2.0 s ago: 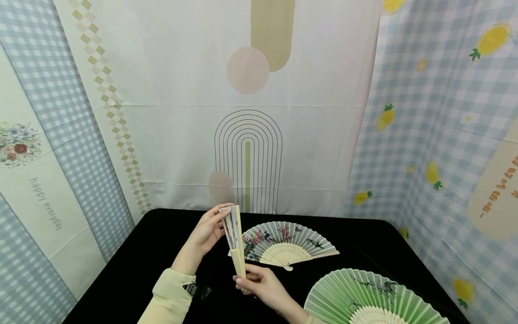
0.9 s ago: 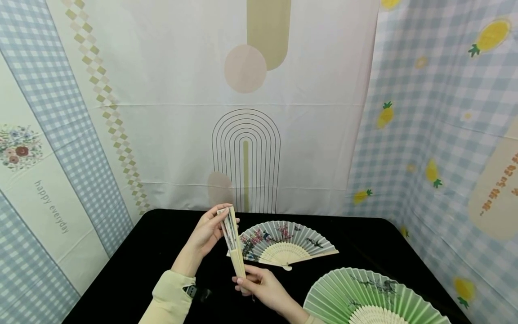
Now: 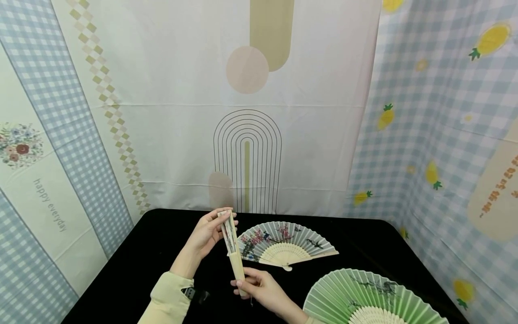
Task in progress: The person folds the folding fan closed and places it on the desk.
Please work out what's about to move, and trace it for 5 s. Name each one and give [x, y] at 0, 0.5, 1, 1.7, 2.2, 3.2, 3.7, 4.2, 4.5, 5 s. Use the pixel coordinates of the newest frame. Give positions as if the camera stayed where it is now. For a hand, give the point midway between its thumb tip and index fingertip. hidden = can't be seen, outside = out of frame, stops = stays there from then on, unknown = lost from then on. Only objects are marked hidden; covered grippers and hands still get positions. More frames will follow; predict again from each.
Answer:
mostly folded bamboo fan with grey patterned leaf: [234, 250] [234, 253] [233, 252] [221, 251] [210, 254] [192, 269] [188, 275] [187, 277] stops
left hand: [233, 210] [234, 213] [232, 212] [219, 209] [210, 212] [199, 228] [199, 235] [193, 237] [191, 240] [189, 241]
right hand: [237, 275] [236, 276] [235, 276] [231, 279] [221, 290] [204, 310] [204, 315] stops

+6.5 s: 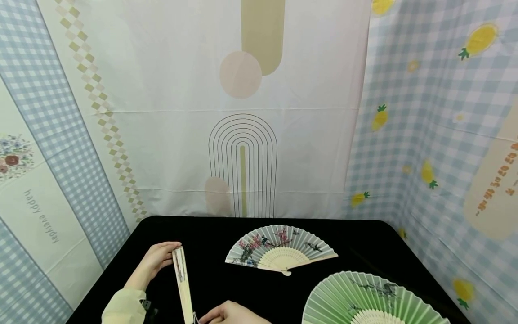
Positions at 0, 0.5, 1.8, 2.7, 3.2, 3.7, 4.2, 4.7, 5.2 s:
mostly folded bamboo fan with grey patterned leaf: [183, 284] [182, 286] [176, 263] stops
left hand: [181, 244] [178, 246] [178, 239] [203, 228] [217, 231] [224, 238] [227, 242] [230, 244] [232, 244]
right hand: outside outside [220, 313] [286, 275] [305, 259] [314, 251] [324, 248] [330, 249] [331, 250]

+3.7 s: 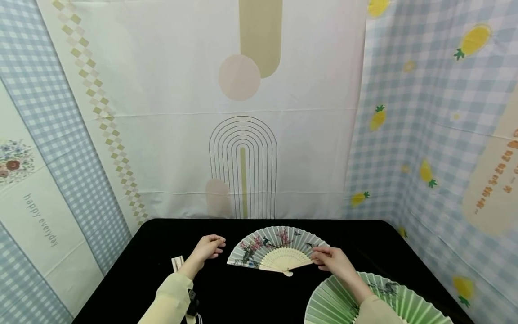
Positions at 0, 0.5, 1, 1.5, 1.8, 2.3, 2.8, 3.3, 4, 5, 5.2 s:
white folding fan with pink blossoms and birds: [284, 248] [284, 248] [284, 248] [284, 247] [284, 248] [283, 248] [284, 248] [284, 247] [282, 240] [274, 221] [275, 218]
left hand: [225, 240] [229, 244] [231, 246] [233, 246] [233, 244] [233, 244] [237, 249] [239, 247] [241, 232] [238, 210] [236, 208]
right hand: [315, 251] [325, 248] [331, 249] [332, 250] [334, 250] [333, 251] [334, 251] [333, 252] [330, 248] [306, 244] [302, 236]

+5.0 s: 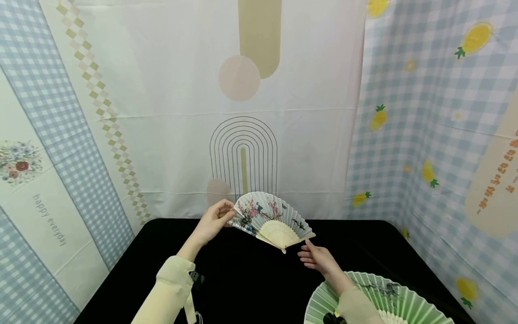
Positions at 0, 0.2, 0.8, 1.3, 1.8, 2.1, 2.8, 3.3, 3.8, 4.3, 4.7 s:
white folding fan with pink blossoms and birds: [274, 221] [274, 218] [273, 213] [275, 202] [276, 200] [277, 200] [277, 201] [277, 202] [276, 206] [274, 210] [273, 213]
left hand: [238, 210] [236, 208] [228, 205] [217, 201] [215, 203] [214, 206] stops
right hand: [306, 244] [302, 236] [295, 225] [295, 219] [296, 218] [296, 218] [296, 218] [296, 217] [294, 221] [291, 224] [289, 225]

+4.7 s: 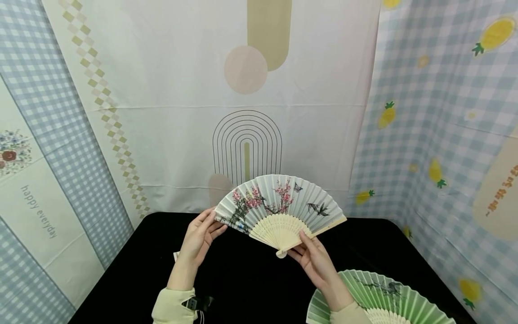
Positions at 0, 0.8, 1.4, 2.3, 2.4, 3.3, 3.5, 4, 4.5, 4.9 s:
white folding fan with pink blossoms and birds: [281, 213] [279, 216] [280, 221] [279, 227] [279, 226] [280, 228] [279, 229] [279, 232] [278, 234] [278, 236]
left hand: [219, 208] [220, 208] [223, 208] [226, 209] [227, 209] [230, 208] [231, 208] [232, 208] [234, 209] [236, 211]
right hand: [299, 228] [296, 229] [295, 233] [292, 236] [292, 236] [291, 237] [290, 239] [287, 241] [285, 244] [284, 246]

